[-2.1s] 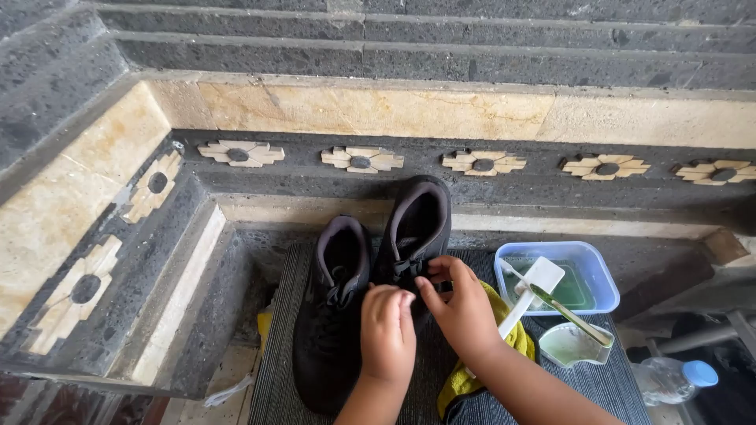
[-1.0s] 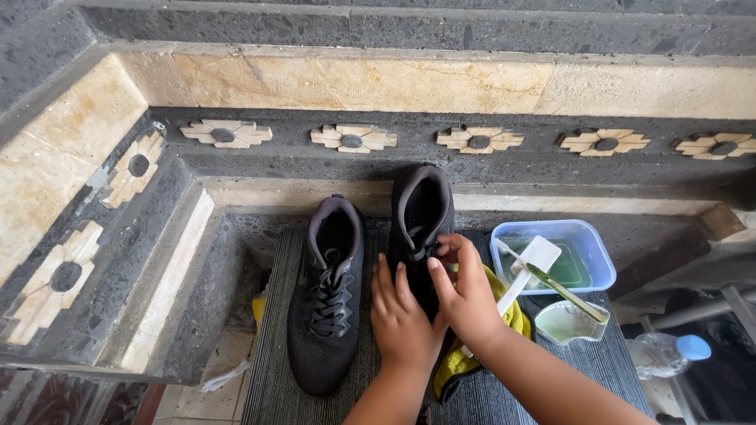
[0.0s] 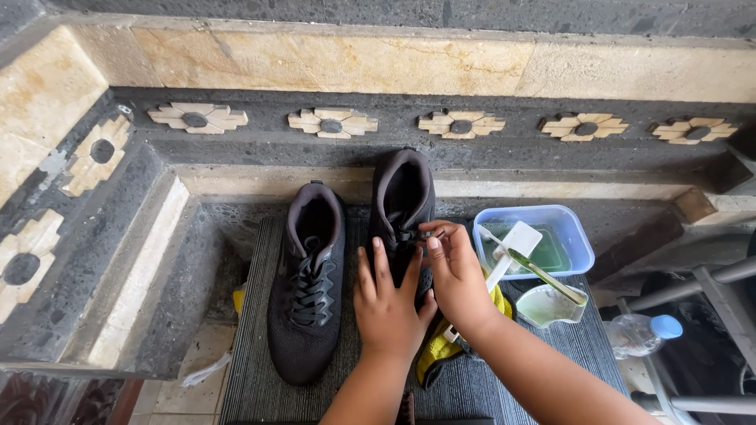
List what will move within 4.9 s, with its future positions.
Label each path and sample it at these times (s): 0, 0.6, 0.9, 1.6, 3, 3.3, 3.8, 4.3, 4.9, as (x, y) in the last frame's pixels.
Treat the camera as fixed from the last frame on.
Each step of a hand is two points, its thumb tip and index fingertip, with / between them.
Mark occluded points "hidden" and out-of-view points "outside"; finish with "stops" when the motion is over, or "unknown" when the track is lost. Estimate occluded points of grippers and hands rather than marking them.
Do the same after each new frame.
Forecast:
left hand: (428, 290)/(416, 251) (430, 293)/(419, 254) (426, 293)/(408, 275) (399, 246)/(397, 224) (393, 259)/(401, 245) (389, 270)/(394, 261) (392, 285)/(387, 291) (393, 288)/(391, 291) (364, 266)/(373, 259)
right hand: (432, 240)/(431, 244) (454, 247)/(450, 252) (453, 241)/(428, 230) (418, 250)/(417, 236) (420, 250)/(417, 236) (426, 273)/(406, 265) (417, 268)/(404, 251) (429, 274)/(416, 263) (445, 270)/(432, 258)

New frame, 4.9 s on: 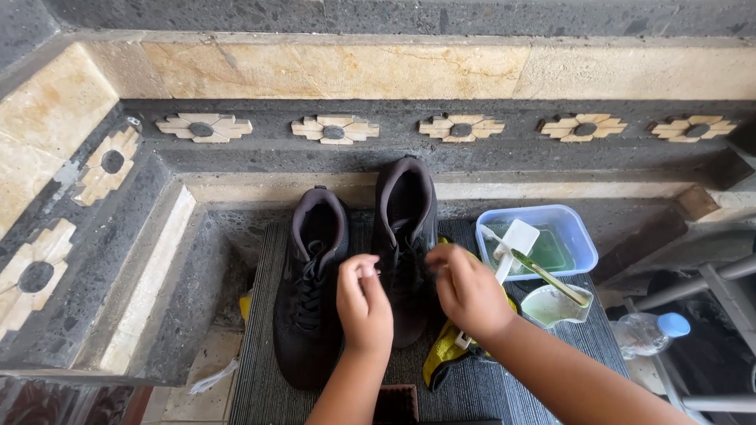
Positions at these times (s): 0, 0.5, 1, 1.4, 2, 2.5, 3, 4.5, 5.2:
left hand: (365, 269)/(374, 262) (392, 253)/(389, 255) (393, 282)/(388, 288) (392, 285)/(390, 284) (423, 284)/(398, 259) (423, 289)/(406, 245) (421, 288)/(404, 245) (416, 297)/(374, 246) (420, 293)/(374, 245)
right hand: (445, 271)/(432, 260) (422, 250)/(425, 256) (419, 276)/(431, 284) (422, 280)/(435, 286) (414, 251)/(415, 262) (423, 259)/(433, 271) (423, 260)/(434, 273) (422, 258)/(423, 270) (422, 277)/(428, 287)

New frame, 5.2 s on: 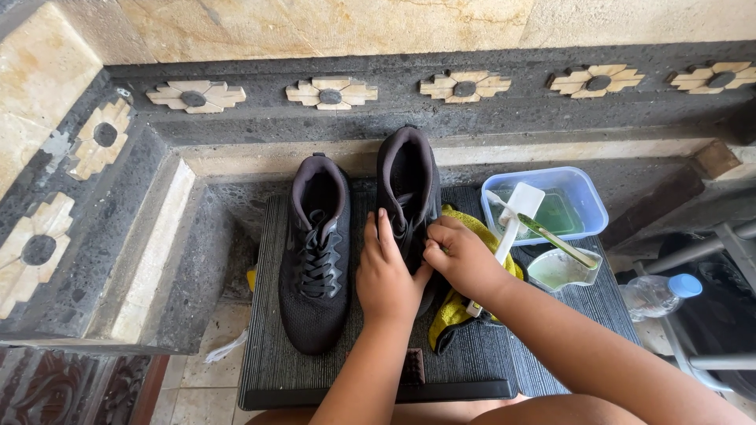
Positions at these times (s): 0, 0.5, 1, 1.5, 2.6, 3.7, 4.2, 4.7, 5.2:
right hand: (428, 243)/(434, 254) (421, 220)/(426, 224) (429, 222)/(431, 224) (434, 233)/(434, 236) (428, 217)/(431, 221) (424, 237)/(430, 244) (424, 240)/(431, 250) (418, 238)/(439, 238) (427, 226)/(431, 233)

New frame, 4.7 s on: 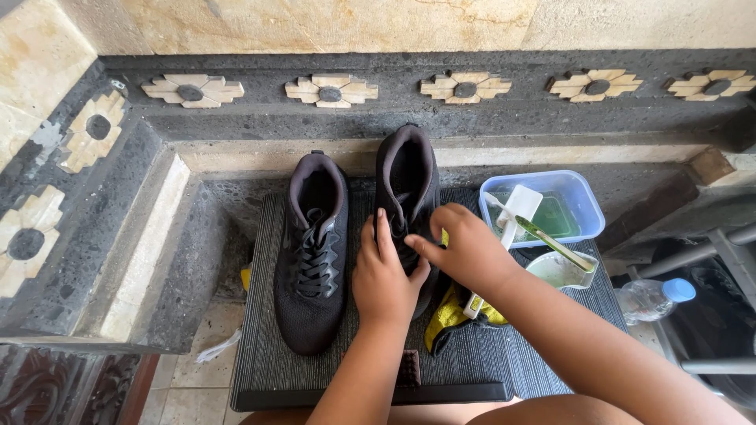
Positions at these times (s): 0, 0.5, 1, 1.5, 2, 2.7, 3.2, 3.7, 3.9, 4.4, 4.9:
right hand: (416, 238)/(438, 239) (426, 226)/(429, 233) (423, 233)/(432, 245) (422, 239)/(429, 247) (419, 226)/(425, 223) (434, 222)/(438, 237) (441, 229)/(444, 243) (443, 235)/(446, 247) (446, 230)/(447, 243) (428, 217)/(431, 223) (439, 218)/(445, 228)

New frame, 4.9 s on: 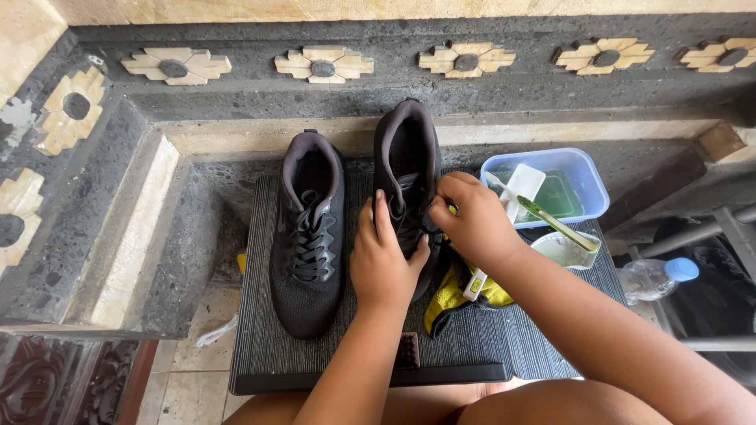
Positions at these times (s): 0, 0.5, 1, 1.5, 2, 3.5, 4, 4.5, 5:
left hand: (419, 241)/(375, 193) (419, 241)/(374, 193) (417, 235)/(402, 206) (406, 200)/(403, 178) (414, 197)/(415, 189) (393, 217)/(391, 214) (406, 226)/(407, 231) (406, 232)/(410, 238) (391, 231)/(397, 217)
right hand: (438, 198)/(444, 208) (429, 197)/(425, 196) (422, 196)/(420, 204) (426, 192)/(426, 191) (430, 197)/(429, 204) (418, 213)/(424, 210) (415, 213)/(417, 209) (407, 214)/(412, 216) (409, 230)/(414, 229)

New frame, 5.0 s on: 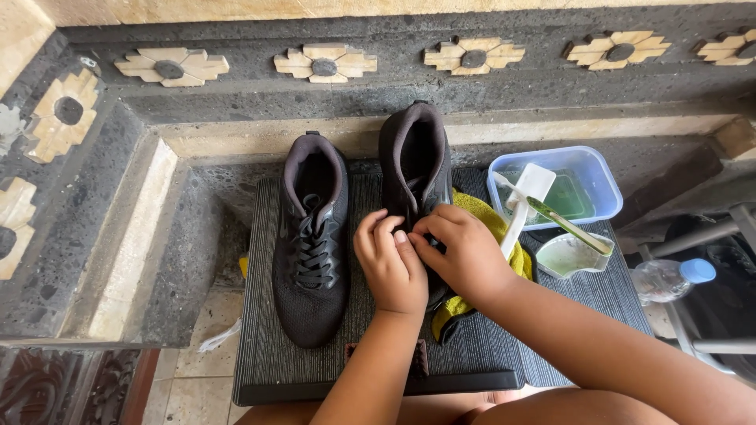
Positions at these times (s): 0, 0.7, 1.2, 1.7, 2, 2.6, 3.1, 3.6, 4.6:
left hand: (394, 237)/(400, 223) (400, 224)/(397, 226) (403, 225)/(401, 229) (407, 237)/(407, 241) (408, 239)/(408, 248) (396, 252)/(403, 256) (393, 246)/(396, 232) (396, 243)/(401, 226) (394, 238)/(399, 247)
right hand: (412, 236)/(418, 234) (415, 249)/(426, 254) (419, 253)/(436, 256) (421, 227)/(421, 227) (412, 228)/(412, 223) (408, 231)/(408, 232) (409, 242)/(414, 245) (415, 256)/(423, 264) (418, 259)/(421, 261)

